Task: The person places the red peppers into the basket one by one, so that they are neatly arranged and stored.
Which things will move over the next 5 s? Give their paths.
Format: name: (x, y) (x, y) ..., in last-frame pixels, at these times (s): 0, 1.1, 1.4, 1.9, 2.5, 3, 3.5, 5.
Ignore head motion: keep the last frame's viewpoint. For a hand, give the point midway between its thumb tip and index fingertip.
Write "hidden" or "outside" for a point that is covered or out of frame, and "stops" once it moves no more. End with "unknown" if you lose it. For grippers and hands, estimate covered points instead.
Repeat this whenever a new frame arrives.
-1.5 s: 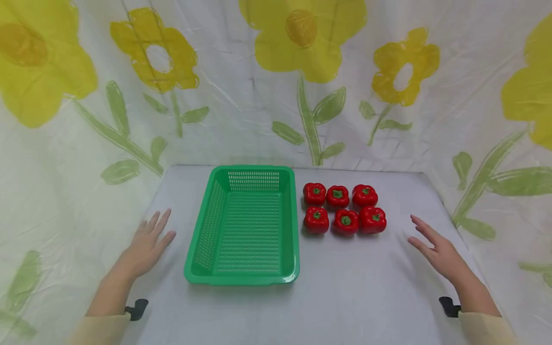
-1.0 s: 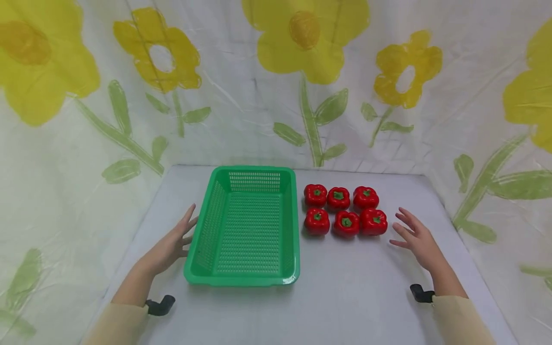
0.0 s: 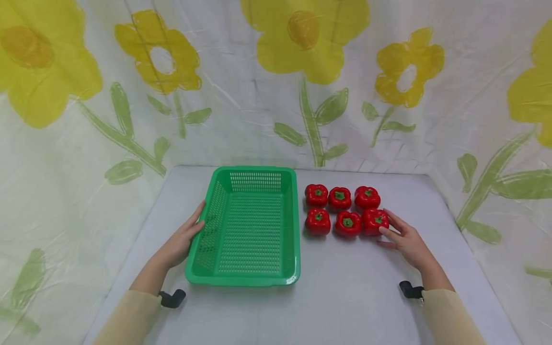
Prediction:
red bell pepper: (375, 222) (387, 216) (386, 212) (379, 202) (363, 196) (345, 194) (326, 189) (271, 177)
right hand: (378, 219) (393, 213) (391, 208) (384, 199) (367, 193) (349, 190) (330, 185) (271, 172)

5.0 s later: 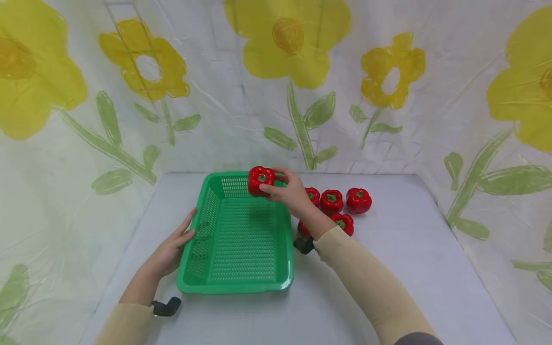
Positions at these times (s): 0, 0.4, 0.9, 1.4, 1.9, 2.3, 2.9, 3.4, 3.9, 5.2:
red bell pepper: (261, 181) (252, 182) (241, 190) (236, 194) (231, 199) stops
right hand: (262, 176) (252, 176) (241, 185) (235, 190) (230, 195) (230, 195) (234, 192) (239, 187) (255, 186) (319, 198)

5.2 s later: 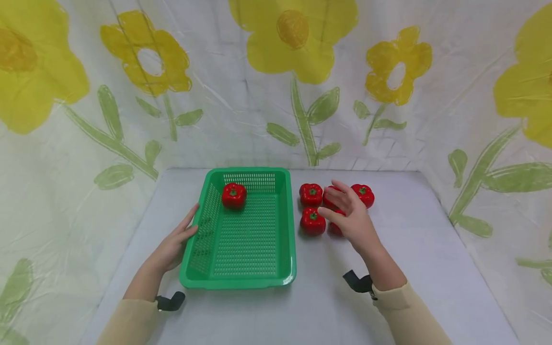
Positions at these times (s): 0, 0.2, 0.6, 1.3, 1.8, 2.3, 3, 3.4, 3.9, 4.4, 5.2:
red bell pepper: (339, 226) (339, 226) (339, 226) (339, 226) (343, 223) (343, 223) (347, 222) (346, 218) (342, 212) (338, 209) (326, 201)
right hand: (322, 194) (333, 199) (345, 205) (347, 216) (345, 219) (345, 219) (350, 217) (350, 214) (346, 208) (341, 204) (328, 196)

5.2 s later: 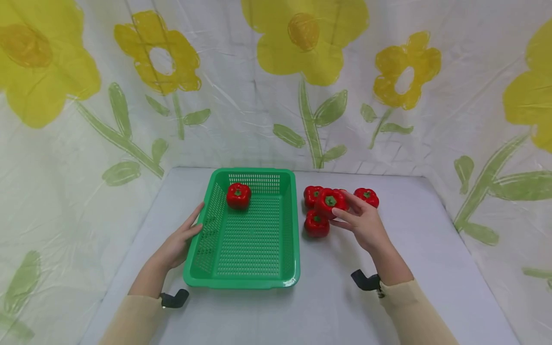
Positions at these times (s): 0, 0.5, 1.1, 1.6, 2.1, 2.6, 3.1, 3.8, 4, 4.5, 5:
red bell pepper: (331, 203) (317, 198) (299, 190) (284, 187) (272, 185) (266, 187) (264, 192) (263, 198) stops
right hand: (334, 198) (320, 192) (302, 183) (286, 180) (273, 179) (265, 181) (263, 186) (263, 193) (263, 194) (262, 187) (263, 179)

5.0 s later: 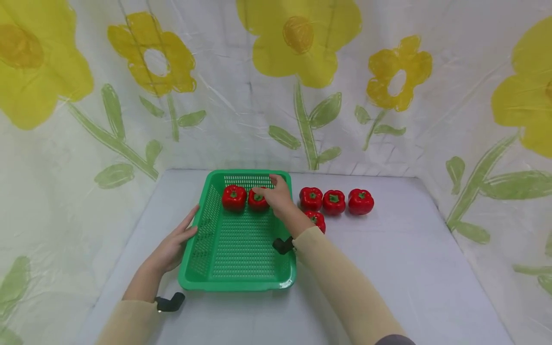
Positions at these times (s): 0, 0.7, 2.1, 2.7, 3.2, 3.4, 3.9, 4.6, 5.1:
red bell pepper: (315, 222) (315, 222) (315, 222) (315, 222) (310, 226) (310, 225) (311, 220) (312, 209) (304, 200)
right hand: (259, 180) (270, 178) (315, 207) (316, 218) (312, 219) (313, 219) (315, 215) (316, 204) (307, 194)

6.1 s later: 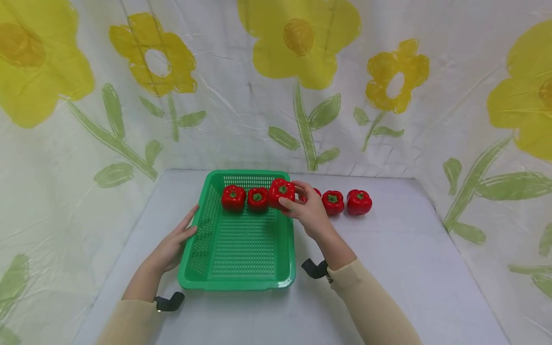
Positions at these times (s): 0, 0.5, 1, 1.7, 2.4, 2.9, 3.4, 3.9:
red bell pepper: (281, 194) (265, 195) (243, 202) (235, 214) (227, 218) stops
right hand: (282, 189) (265, 190) (244, 196) (234, 209) (224, 216) (225, 217) (225, 217) (228, 215)

